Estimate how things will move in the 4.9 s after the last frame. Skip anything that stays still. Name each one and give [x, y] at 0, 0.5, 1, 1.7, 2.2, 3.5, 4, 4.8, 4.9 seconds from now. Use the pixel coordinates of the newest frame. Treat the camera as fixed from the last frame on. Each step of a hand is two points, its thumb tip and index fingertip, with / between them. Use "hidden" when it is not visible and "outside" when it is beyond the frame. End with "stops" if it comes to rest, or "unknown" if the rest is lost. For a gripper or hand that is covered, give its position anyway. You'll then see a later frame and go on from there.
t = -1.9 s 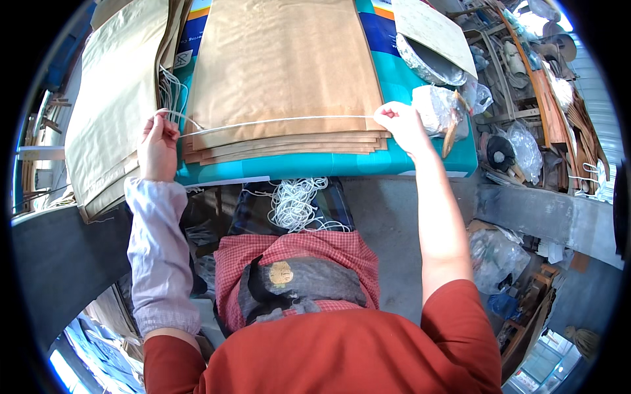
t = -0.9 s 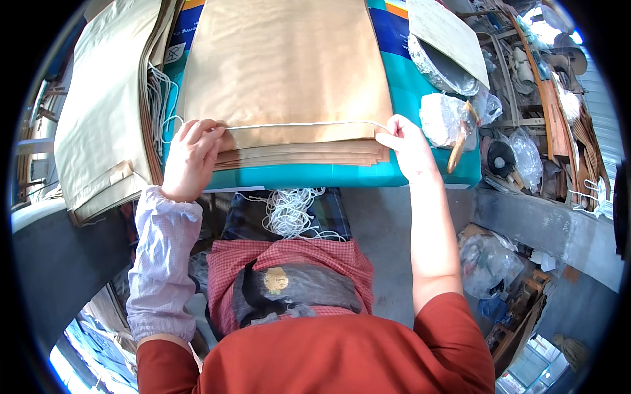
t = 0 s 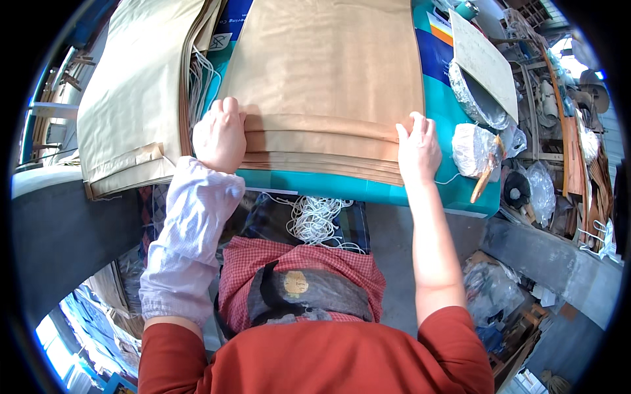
wooden-handled glue brush: [487, 171] [487, 171] [487, 171] [487, 171] [487, 171] [520, 114] [505, 132] [303, 126] [346, 125]
brown paper bag: [330, 59] [332, 59] [336, 34] [287, 41] [127, 71] [139, 79] stops
left hand: [246, 114]/[236, 111] [237, 141]/[213, 112] [245, 136]/[230, 117] [210, 157]/[210, 160] [80, 174]/[81, 178] [269, 244]/[272, 242] [242, 226]/[241, 224] [250, 180]/[249, 170] [250, 179]/[250, 169]
right hand: [402, 128]/[412, 120] [401, 138]/[431, 128] [408, 138]/[424, 131] [406, 162]/[410, 142] [182, 160]/[185, 137] [517, 100]/[516, 110] [516, 127]/[512, 125] [293, 127]/[300, 129] [338, 120]/[345, 124]

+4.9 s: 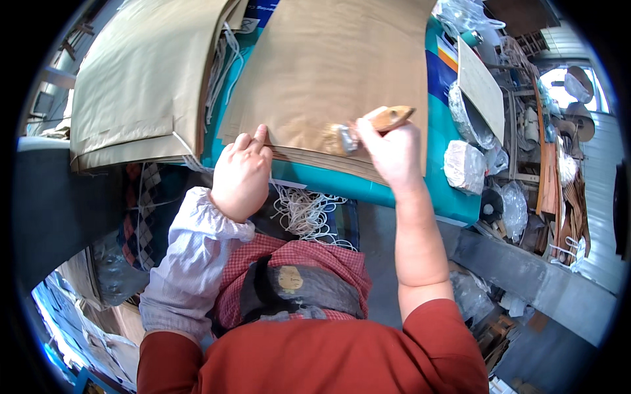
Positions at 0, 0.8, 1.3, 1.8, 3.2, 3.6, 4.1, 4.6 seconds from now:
wooden-handled glue brush: [367, 128] [479, 182] [472, 184] stops
brown paper bag: [335, 71] [335, 71] [335, 71] [335, 71] [341, 65] [341, 67] [351, 49] [313, 42]
white string: hidden [284, 194] [248, 262] [257, 284] [241, 165] [424, 173] hidden hidden
left hand: [259, 168]/[261, 158] [262, 191]/[260, 193] [166, 252]/[160, 241] [192, 290]/[195, 297] [275, 137]/[274, 121] [314, 145]/[318, 112] [263, 125]/[255, 97] [197, 119]/[193, 125]
right hand: [359, 122]/[363, 127] [477, 186]/[481, 174] [317, 269]/[314, 264] [317, 283]/[309, 278] [400, 148]/[402, 148] [349, 143]/[357, 117] [412, 146]/[424, 134] [388, 155]/[391, 139]

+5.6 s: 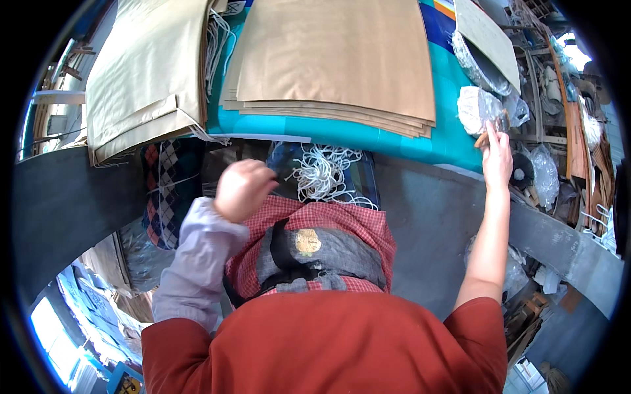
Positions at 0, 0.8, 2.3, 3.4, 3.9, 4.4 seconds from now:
wooden-handled glue brush: [489, 132] [457, 123] [427, 91] [487, 132] stops
brown paper bag: [335, 47] [335, 47] [335, 47] [335, 47] [335, 47] [340, 34]
white string: hidden hidden [278, 134] [272, 194] [329, 88] [337, 91]
left hand: [273, 185]/[270, 177] [332, 208]/[337, 202] [261, 125]/[261, 118] [73, 225]/[89, 232] [215, 71]/[214, 66] [265, 102]/[275, 84]
right hand: [487, 144]/[488, 125] [477, 121]/[465, 115] [417, 76]/[422, 88] [414, 197]/[407, 191] [429, 114]/[432, 117] [412, 110]/[427, 100]

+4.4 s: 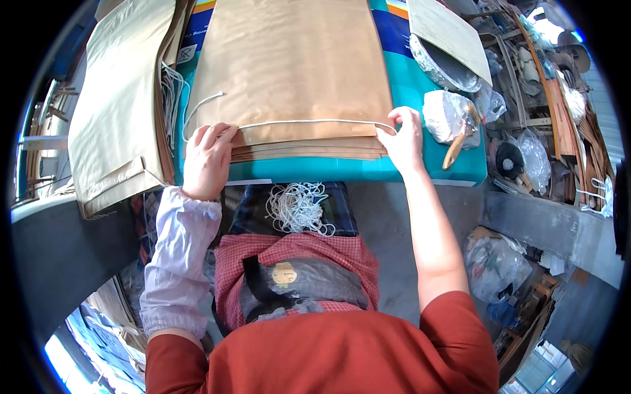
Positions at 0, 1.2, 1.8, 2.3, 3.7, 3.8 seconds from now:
wooden-handled glue brush: [458, 141] [458, 141] [458, 141] [458, 141] [485, 79] [490, 79]
brown paper bag: [294, 64] [291, 39] [183, 51] [118, 90] [109, 104] [109, 104]
white string: [301, 121] [211, 100] [190, 141] [176, 175] [160, 183] [160, 183]
left hand: [228, 147]/[234, 128] [217, 132]/[209, 115] [132, 175]/[134, 173] [78, 194]/[78, 195] [271, 188]/[273, 178] [272, 189]/[274, 179]
right hand: [378, 129]/[392, 117] [382, 115]/[399, 106] [327, 131]/[328, 111] [183, 207]/[180, 169] [479, 72]/[479, 79] [482, 73]/[482, 79]

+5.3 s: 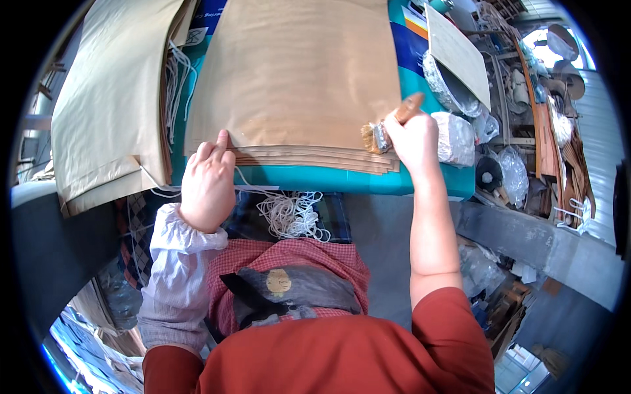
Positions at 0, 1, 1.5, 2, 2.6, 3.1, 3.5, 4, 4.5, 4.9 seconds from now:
wooden-handled glue brush: [392, 122] [468, 159] stops
brown paper bag: [301, 69] [301, 69] [301, 69] [301, 69] [301, 69] [306, 52] [309, 53] [315, 33] [241, 30] [103, 67]
white string: [246, 183] [216, 329] [273, 321] [331, 184] [317, 125] [370, 132] [411, 140] [423, 171] [268, 145] [165, 142]
left hand: [224, 169]/[225, 161] [142, 354]/[140, 346] [248, 318]/[251, 312] [182, 184]/[188, 169] [221, 124]/[224, 115] [234, 132]/[231, 123] [278, 135]/[274, 100] [218, 123]/[212, 101] [143, 151]/[141, 154] [59, 183]/[61, 186]
right hand: [384, 116]/[390, 120] [287, 285]/[277, 278] [289, 296]/[280, 289] [430, 184]/[423, 181] [378, 147]/[394, 138] [374, 124]/[378, 126] [316, 139]/[324, 103] [385, 123]/[395, 115] [357, 132]/[356, 116] [169, 151]/[179, 114]

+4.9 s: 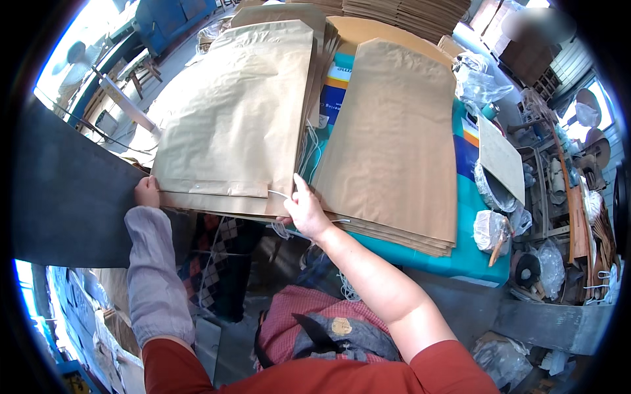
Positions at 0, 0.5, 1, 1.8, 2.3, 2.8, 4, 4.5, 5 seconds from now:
wooden-handled glue brush: [500, 241] [501, 250] [504, 256] [388, 204] [446, 211] [402, 203] [501, 249] stops
brown paper bag: [242, 108] [265, 138] stops
white string: [279, 194] [281, 209] [281, 209] [281, 209] [281, 209] [281, 209] [281, 209] [281, 209] hidden
white string: hidden hidden hidden [350, 248] [349, 245] [349, 246] [342, 333] [362, 267] [385, 209]
left hand: [155, 174]/[156, 178] [282, 236]/[281, 233] [348, 282]/[355, 278] [336, 237]/[339, 222] [332, 237]/[335, 224] [332, 236]/[335, 223] [317, 354]/[310, 346] [186, 206]/[188, 198] [292, 191]/[291, 187]
right hand: [289, 201]/[300, 177] [499, 257]/[497, 240] [512, 251]/[512, 250] [386, 200]/[392, 206] [438, 203]/[442, 212] [392, 199]/[395, 203] [368, 324]/[361, 316] [453, 288]/[449, 280] [442, 235]/[447, 232]

